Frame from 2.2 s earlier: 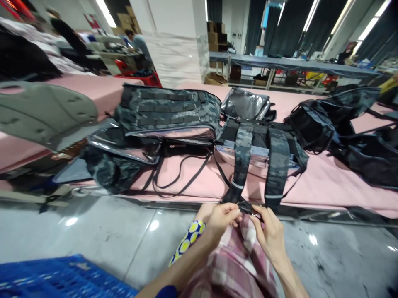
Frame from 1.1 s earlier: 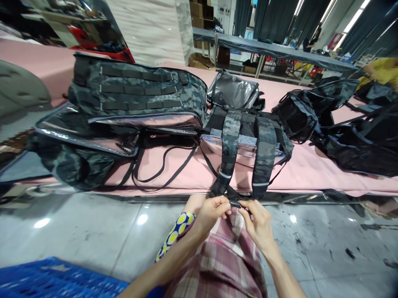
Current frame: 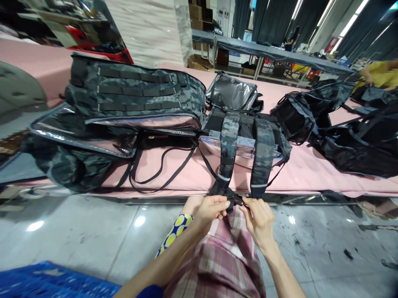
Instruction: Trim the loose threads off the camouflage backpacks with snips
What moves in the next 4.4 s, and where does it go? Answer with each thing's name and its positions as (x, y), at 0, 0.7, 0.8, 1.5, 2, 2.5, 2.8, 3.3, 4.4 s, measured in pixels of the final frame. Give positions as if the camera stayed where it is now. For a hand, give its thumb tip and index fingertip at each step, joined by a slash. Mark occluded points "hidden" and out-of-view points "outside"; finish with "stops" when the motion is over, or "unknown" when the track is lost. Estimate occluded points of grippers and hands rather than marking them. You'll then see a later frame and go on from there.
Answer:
black thread snips: (243, 204) (244, 206) (244, 207) (246, 208) (256, 207) (233, 206) (233, 208) (235, 210) (266, 191)
left hand: (233, 202)/(229, 204) (236, 205)/(232, 204) (236, 205)/(233, 204) (237, 206)/(234, 206) (213, 188)/(214, 185) (222, 193)/(217, 205) (224, 195)/(218, 206) (225, 197)/(221, 208) (249, 197)/(246, 189)
right hand: (243, 208)/(242, 202) (246, 210)/(243, 206) (246, 210)/(244, 205) (245, 210)/(242, 207) (255, 210)/(254, 207) (236, 211)/(235, 203) (236, 212)/(235, 205) (237, 214)/(234, 209) (259, 190)/(260, 194)

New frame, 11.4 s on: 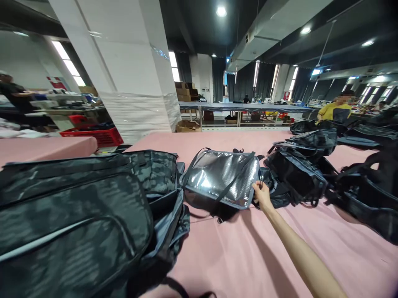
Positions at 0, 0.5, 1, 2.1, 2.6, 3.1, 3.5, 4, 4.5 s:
black thread snips: (261, 181) outside outside outside outside outside outside outside outside
camouflage backpack with silver lining: (224, 182) outside outside outside outside outside outside outside outside
right hand: (252, 182)/(253, 185) outside outside outside outside outside outside outside outside

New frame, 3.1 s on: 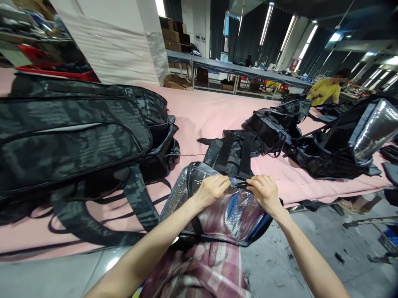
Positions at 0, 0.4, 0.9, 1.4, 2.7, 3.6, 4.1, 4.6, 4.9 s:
black thread snips: (244, 184) (239, 184) (232, 182) (237, 183) (247, 243) (241, 239) (241, 245) (241, 243) (243, 249)
camouflage backpack with silver lining: (219, 190) (218, 191) (219, 192) (219, 191) (219, 194) (220, 196) stops
left hand: (228, 184)/(230, 184) (225, 183)/(228, 184) (225, 182)/(227, 184) (214, 175)/(217, 174) (195, 235)/(199, 237) (215, 237)/(216, 240) (215, 240)/(219, 241) (216, 239)/(217, 243) (215, 233)/(217, 235)
right hand: (249, 185)/(247, 182) (244, 185)/(243, 184) (234, 180)/(233, 178) (242, 186)/(240, 183) (242, 236)/(241, 243) (231, 235)/(236, 247) (237, 248)/(238, 243) (237, 246)/(237, 242) (240, 251)/(241, 240)

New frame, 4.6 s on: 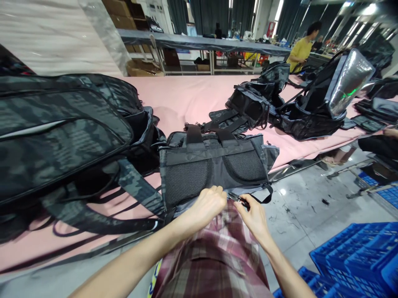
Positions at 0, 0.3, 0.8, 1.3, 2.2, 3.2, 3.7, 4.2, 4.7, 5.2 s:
black thread snips: (240, 199) (242, 202) (234, 199) (232, 200) (253, 196) (239, 197) (260, 197) (266, 194) (267, 196) (251, 199)
left hand: (218, 200)/(220, 203) (216, 197)/(218, 198) (218, 197)/(219, 200) (215, 196)/(217, 198) (235, 194)/(235, 193) (228, 191)/(228, 196) (240, 192)/(243, 191) (250, 195)/(248, 199) (241, 192)/(241, 196) (240, 191)/(241, 196)
right hand: (237, 202)/(237, 200) (239, 204)/(240, 197) (236, 201)/(238, 202) (236, 202)/(237, 202) (246, 192)/(248, 195) (242, 202)/(241, 199) (266, 198)/(265, 195) (265, 196)/(263, 195) (265, 197)/(263, 194) (254, 200)/(255, 202)

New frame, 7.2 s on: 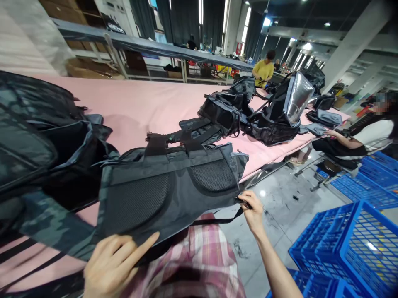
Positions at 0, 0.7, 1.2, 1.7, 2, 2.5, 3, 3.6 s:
black thread snips: (243, 203) (246, 206) (247, 206) (251, 215) (246, 216) (243, 214) (245, 215) (242, 210)
left hand: (136, 252)/(158, 232) (224, 205)/(229, 201) (235, 204)/(233, 207) (231, 207)/(231, 211) (232, 209)/(231, 213) (232, 208)/(232, 212) (234, 212)/(233, 215) (221, 216)/(226, 210)
right hand: (243, 201)/(239, 199) (244, 203)/(242, 204) (245, 204)/(243, 206) (249, 217)/(249, 212) (247, 218)/(246, 215) (247, 216)/(247, 214) (246, 217)/(245, 216) (245, 214)/(242, 211)

